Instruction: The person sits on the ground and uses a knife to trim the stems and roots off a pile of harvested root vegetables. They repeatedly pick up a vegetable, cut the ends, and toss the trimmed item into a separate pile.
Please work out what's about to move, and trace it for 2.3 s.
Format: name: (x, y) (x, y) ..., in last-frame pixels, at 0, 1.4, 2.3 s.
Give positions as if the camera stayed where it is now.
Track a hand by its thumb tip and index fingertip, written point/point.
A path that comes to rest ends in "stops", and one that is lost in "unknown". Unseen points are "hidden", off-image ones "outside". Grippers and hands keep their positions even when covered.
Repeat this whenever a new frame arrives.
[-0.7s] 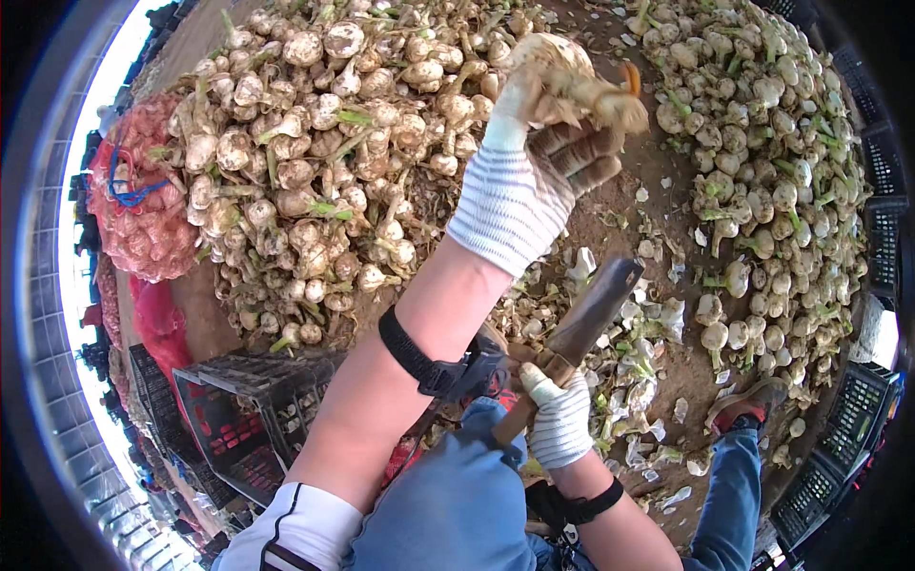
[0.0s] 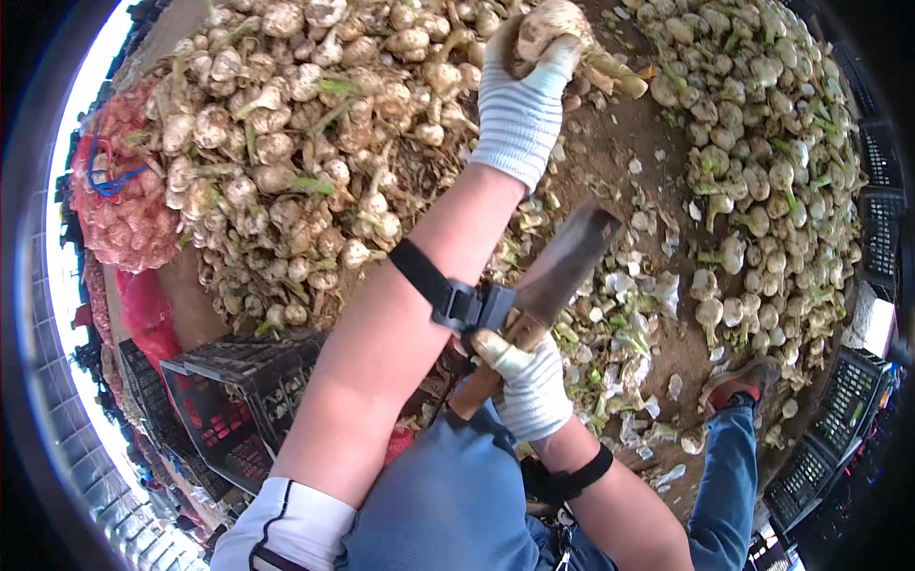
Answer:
garlic bulb with stem: (555, 34) (605, 90) (572, 200)
broad knife with wooden handle: (543, 297) (571, 316) (649, 339)
left hand: (573, 46)/(537, 23) (628, 117)/(594, 72) (579, 229)/(561, 172)
right hand: (481, 335)/(484, 314) (493, 359)/(516, 331) (603, 363)/(614, 353)

